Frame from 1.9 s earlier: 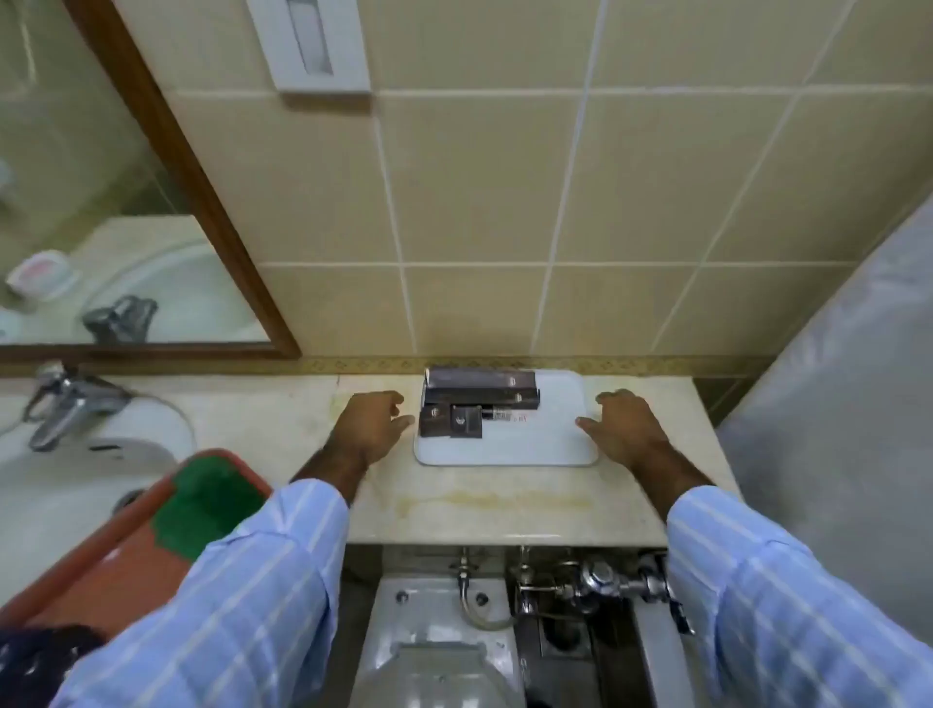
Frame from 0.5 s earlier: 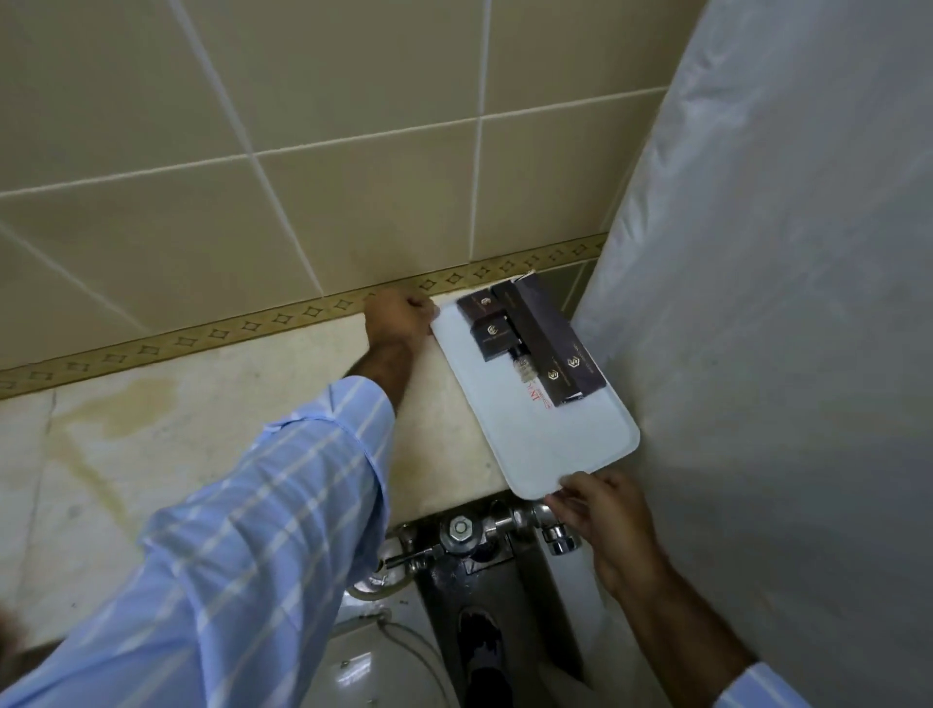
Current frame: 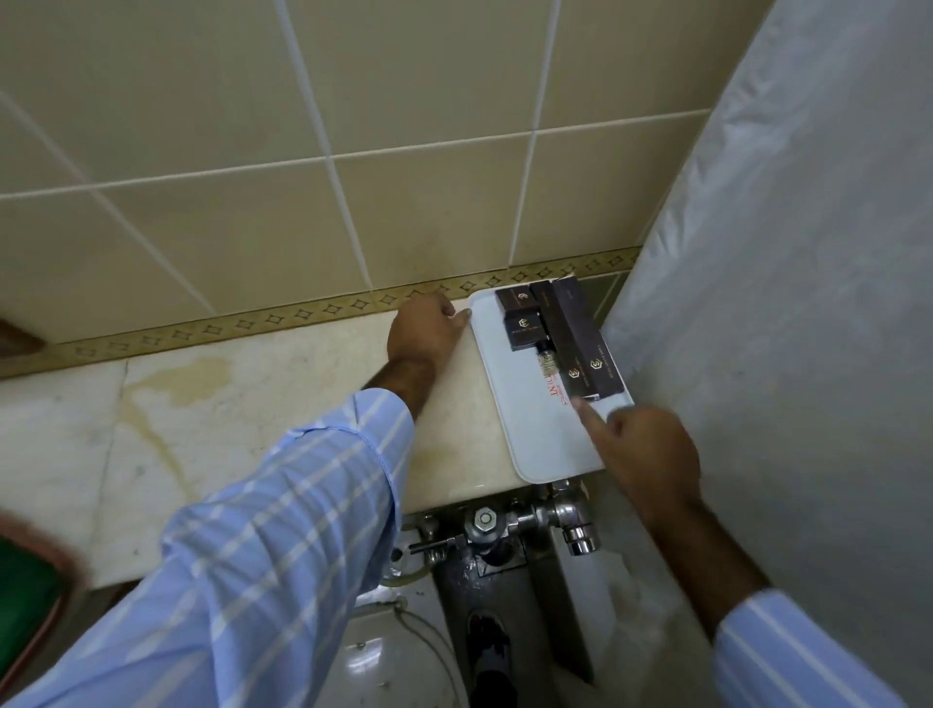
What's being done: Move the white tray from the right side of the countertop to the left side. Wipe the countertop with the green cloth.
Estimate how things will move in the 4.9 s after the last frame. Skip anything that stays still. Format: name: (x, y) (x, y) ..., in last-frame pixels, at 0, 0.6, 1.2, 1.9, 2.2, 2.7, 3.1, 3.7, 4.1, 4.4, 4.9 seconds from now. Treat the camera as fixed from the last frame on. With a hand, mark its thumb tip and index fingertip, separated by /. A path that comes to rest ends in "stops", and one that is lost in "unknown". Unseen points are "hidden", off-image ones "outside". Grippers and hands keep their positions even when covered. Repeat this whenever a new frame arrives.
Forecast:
white tray with dark toiletry boxes: (550, 382) (540, 360) stops
green cloth: (22, 601) (22, 601) (38, 559) (183, 484) (150, 475) (226, 421) (283, 384) (298, 438) (282, 409) (179, 432) (342, 456)
left hand: (468, 309)/(452, 317) (5, 424)/outside outside (72, 467)/(24, 415) (162, 464)/(115, 455) (222, 439)/(205, 402) (275, 416)/(275, 374) (280, 494)/(278, 440) (288, 453)/(272, 408) (197, 449)/(169, 414) (190, 451)/(164, 428)
right hand: (582, 402)/(619, 458) (99, 451)/(127, 348) (18, 592)/(32, 554) (160, 482)/(189, 468) (327, 378)/(324, 338) (338, 375)/(325, 336) (345, 362)/(326, 333) (343, 361)/(324, 333) (342, 363)/(323, 335) (341, 362)/(323, 334) (253, 430)/(283, 382)

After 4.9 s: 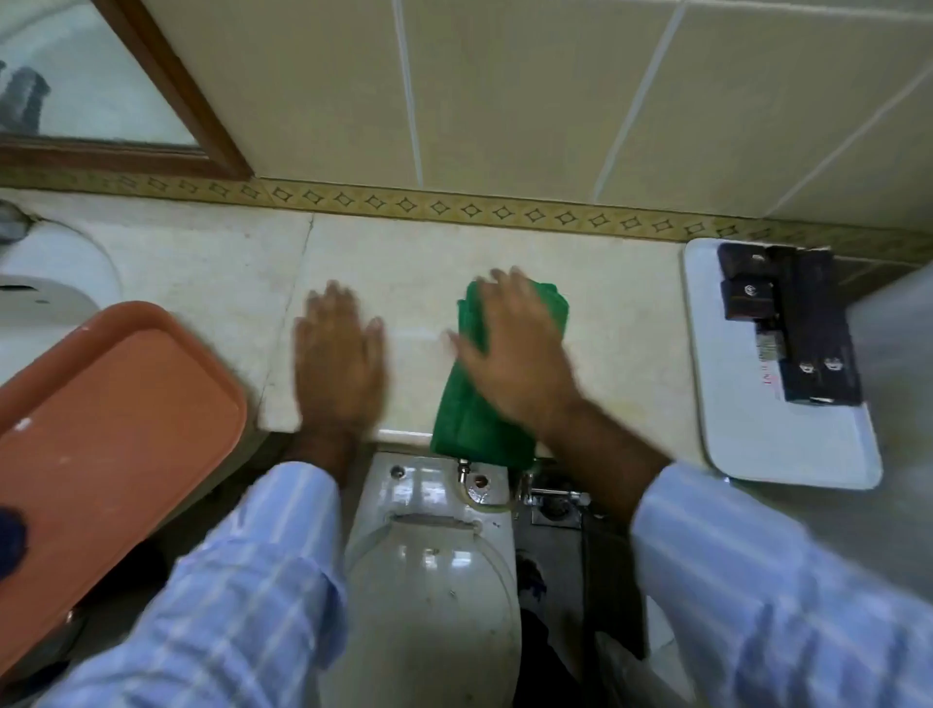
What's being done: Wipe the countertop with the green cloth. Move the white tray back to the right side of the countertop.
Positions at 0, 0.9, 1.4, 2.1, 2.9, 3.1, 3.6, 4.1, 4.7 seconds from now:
white tray with dark toiletry boxes: (777, 362) (777, 362) (777, 362) (777, 362) (777, 362) (777, 362) (777, 362) (778, 367) (704, 365)
green cloth: (499, 377) (617, 403) (455, 371) (475, 382) (285, 285) (250, 282) stops
left hand: (372, 326)/(344, 295) (368, 330)/(342, 298) (343, 340)/(336, 297) (445, 346)/(416, 350) (222, 261)/(176, 231) (376, 253)/(339, 216) (720, 303)/(703, 233) (692, 263)/(675, 253) (566, 323)/(549, 315)
right hand: (452, 324)/(480, 281) (557, 383)/(620, 350) (404, 421)/(392, 353) (525, 426)/(539, 423) (338, 283)/(362, 243) (459, 273)/(503, 227) (805, 412)/(897, 396) (808, 471)/(800, 487) (843, 415)/(827, 456)

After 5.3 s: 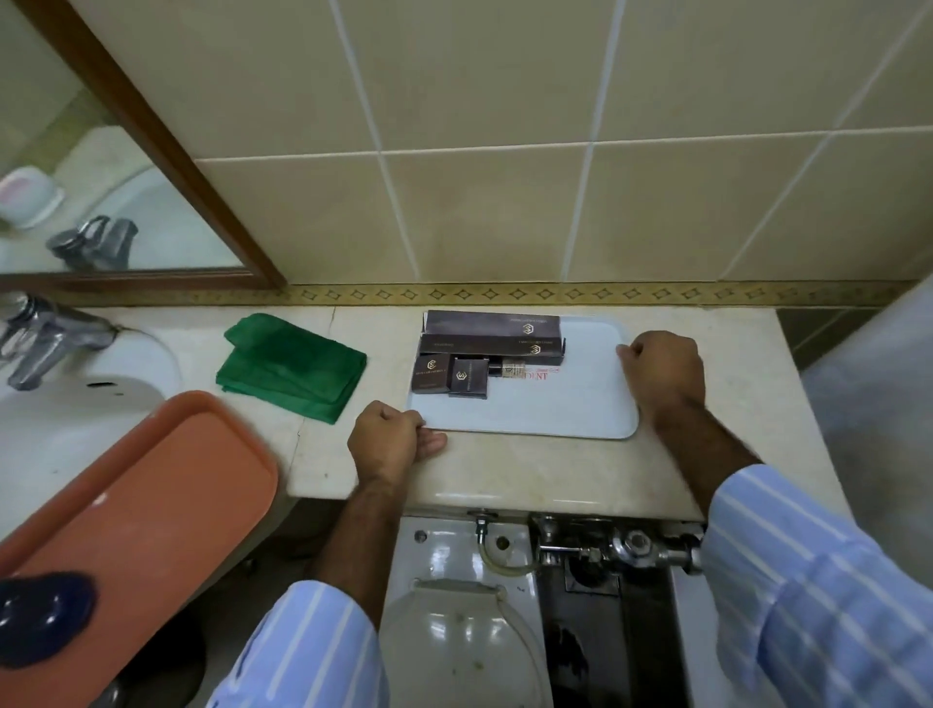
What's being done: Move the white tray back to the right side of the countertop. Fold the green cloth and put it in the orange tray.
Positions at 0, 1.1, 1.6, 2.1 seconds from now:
green cloth: (292, 366) (316, 365) (228, 374) (243, 458)
left hand: (418, 427)/(409, 421) (259, 361)/(233, 369) (135, 360)/(132, 348) (176, 451)/(143, 436)
right hand: (627, 344)/(636, 360) (358, 360)/(368, 352) (247, 394)/(263, 368) (223, 460)/(257, 419)

